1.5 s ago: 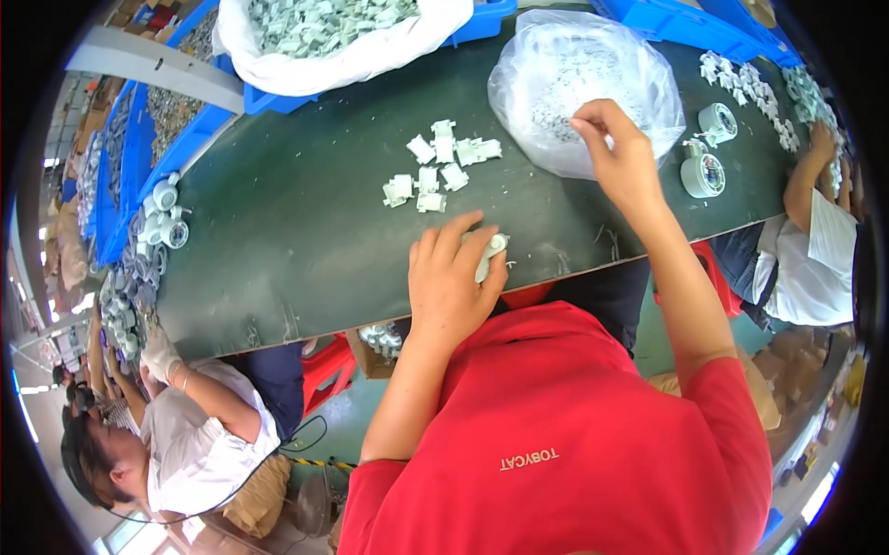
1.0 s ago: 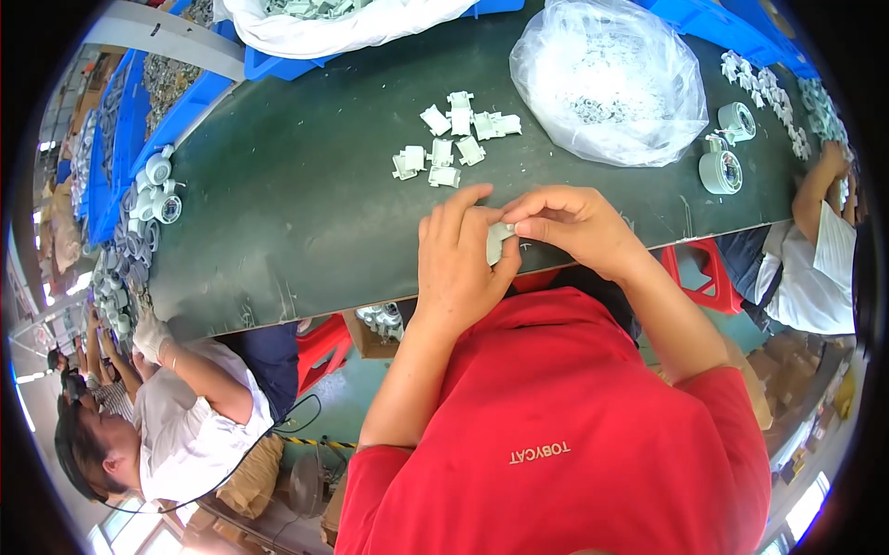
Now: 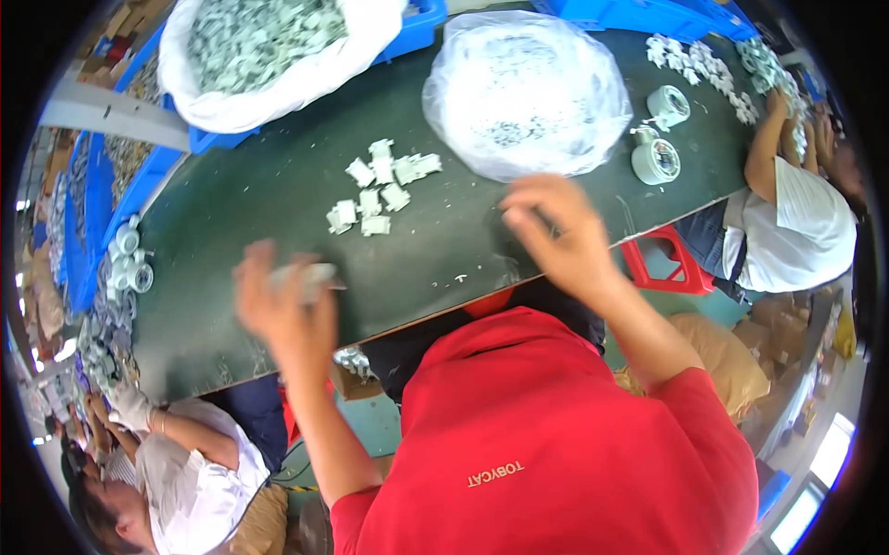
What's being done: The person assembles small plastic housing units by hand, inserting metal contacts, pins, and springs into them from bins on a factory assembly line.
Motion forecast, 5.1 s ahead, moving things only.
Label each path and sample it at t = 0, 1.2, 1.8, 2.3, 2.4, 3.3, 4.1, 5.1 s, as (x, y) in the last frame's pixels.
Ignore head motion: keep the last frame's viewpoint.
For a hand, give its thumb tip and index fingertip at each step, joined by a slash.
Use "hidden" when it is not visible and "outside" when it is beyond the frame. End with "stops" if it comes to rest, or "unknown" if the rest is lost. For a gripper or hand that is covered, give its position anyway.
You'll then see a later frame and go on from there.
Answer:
pale green round plastic housing: (306, 282) (135, 284) (135, 284) (135, 284) (135, 284) hidden hidden hidden
pale green round plastic housing: (656, 161) (432, 264) (431, 283) (422, 289) (416, 291) (410, 294) (392, 271) (410, 274)
small pale green plastic clip: (375, 225) (375, 225) (375, 225) (375, 225) (375, 225) (409, 245) (407, 251) (422, 259)
left hand: (318, 286)/(304, 259) (448, 279)/(428, 234) (417, 267)/(419, 253) (417, 272)/(412, 259) (414, 274)/(408, 263) (394, 266)/(399, 256) (392, 267)/(395, 233) (426, 269)/(417, 247)
right hand: (515, 218)/(517, 202) (449, 284)/(431, 272) (442, 256)/(442, 249) (429, 264)/(429, 259) (423, 267)/(423, 262) (422, 258)/(401, 233) (419, 269)/(405, 240) (465, 218)/(461, 209)

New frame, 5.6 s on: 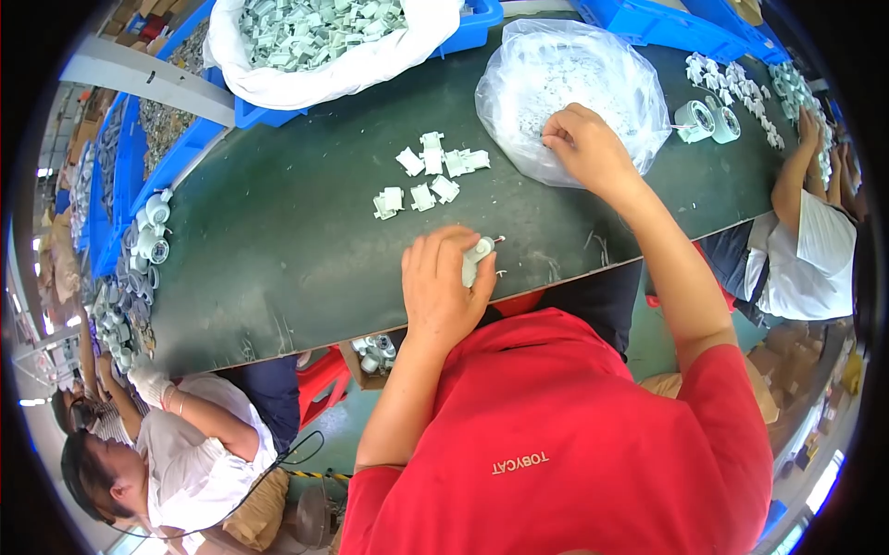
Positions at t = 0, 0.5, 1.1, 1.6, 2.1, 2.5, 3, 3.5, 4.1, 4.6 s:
pale green round plastic housing: (475, 259) (476, 257) (464, 262) (460, 263) (456, 272) (438, 288) (163, 230) stops
pale green round plastic housing: (693, 122) (693, 122) (693, 122) (693, 122) (693, 122) (693, 122) (693, 122) (683, 192) (517, 239) (461, 255)
small pale green plastic clip: (483, 247) (484, 243) (474, 248) (466, 252) (463, 255) (453, 272) hidden hidden hidden hidden
left hand: (486, 257)/(474, 240) (487, 255)/(475, 238) (473, 259)/(462, 240) (474, 257)/(457, 242) (469, 263)/(455, 252) (455, 280)/(446, 271) (314, 254)/(281, 240) (377, 249)/(350, 222) (504, 268)/(487, 219) (449, 257)/(434, 228)
right hand: (550, 142)/(554, 138) (553, 138)/(557, 127) (559, 148)/(555, 138) (480, 241)/(471, 237) (474, 248)/(468, 245) (460, 266)/(453, 261) (694, 98)/(715, 90) (642, 217)/(660, 161) (491, 235)/(483, 186) (447, 249)/(440, 223)

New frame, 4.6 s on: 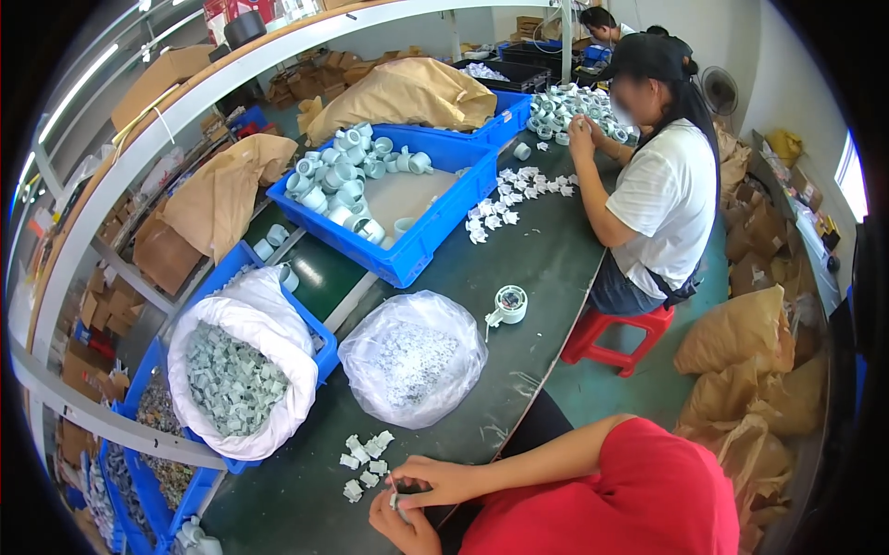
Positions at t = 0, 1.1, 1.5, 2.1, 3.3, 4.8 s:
pale green round plastic housing: (403, 502) (414, 510) (403, 514) (402, 521) (394, 505) (407, 496)
small pale green plastic clip: (378, 468) (378, 468) (374, 467) (389, 489) (403, 492) (415, 484)
left hand: (409, 503)/(389, 492) (414, 498)/(410, 493) (405, 500)/(400, 496) (380, 503)/(397, 498) (403, 501)/(391, 485) (420, 487)/(410, 481)
right hand: (404, 500)/(392, 487) (419, 489)/(417, 490) (380, 465)/(368, 459) (411, 489)/(398, 492) (415, 499)/(396, 487) (431, 463)/(426, 460)

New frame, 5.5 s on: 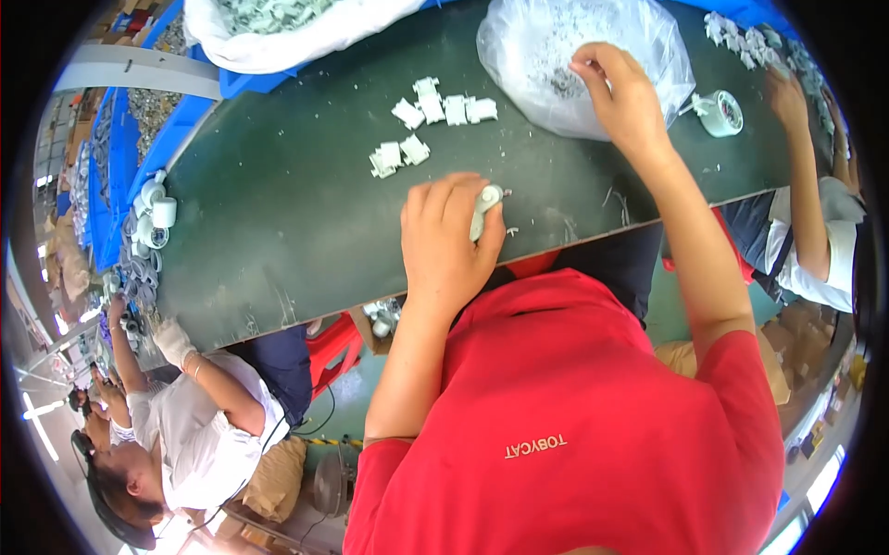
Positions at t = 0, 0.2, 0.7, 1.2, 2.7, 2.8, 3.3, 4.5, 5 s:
pale green round plastic housing: (483, 211) (478, 209) (495, 208) (487, 211) (485, 211) (486, 209) (470, 229) (166, 249) (166, 249)
small pale green plastic clip: (490, 196) (488, 194) (496, 196) (494, 198) (483, 200) (491, 193) (482, 216) hidden hidden
left hand: (490, 207)/(484, 186) (489, 206)/(483, 183) (492, 208)/(489, 189) (493, 212)/(489, 189) (491, 204)/(476, 183) (492, 204)/(480, 186) (474, 227)/(467, 210) unknown
right hand: (579, 68)/(582, 62) (560, 77)/(563, 66) (573, 84)/(574, 76) (571, 90)/(575, 82) (491, 190)/(483, 183) (500, 183)/(488, 178) (494, 199)/(483, 196) (725, 100)/(742, 83) (721, 105)/(742, 86)

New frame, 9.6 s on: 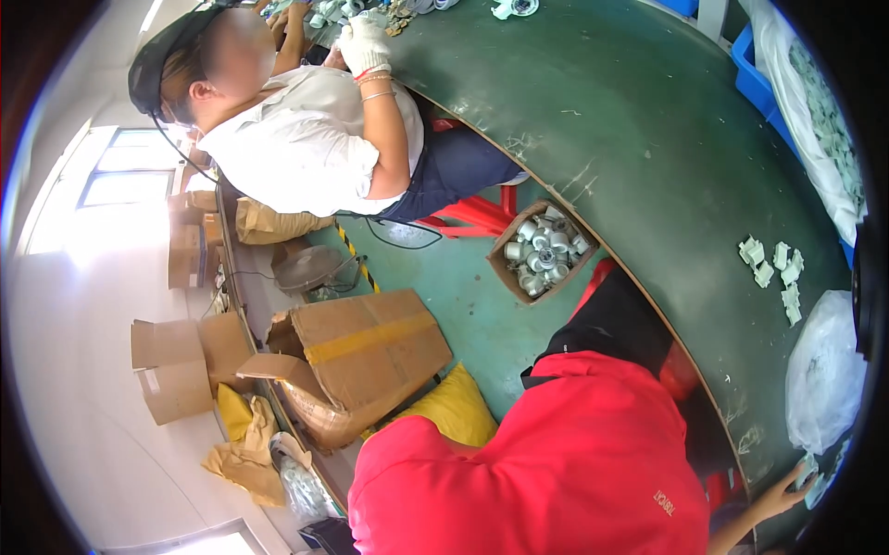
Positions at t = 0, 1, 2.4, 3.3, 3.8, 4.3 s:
pale green round plastic housing: (806, 473) (806, 473) (779, 389) (747, 368) (743, 374) (744, 378)
right hand: (805, 466)/(816, 474) (803, 468)/(815, 473) (735, 379)/(780, 370) (754, 377)/(759, 371) (749, 371)/(755, 368) (747, 376)/(746, 365)

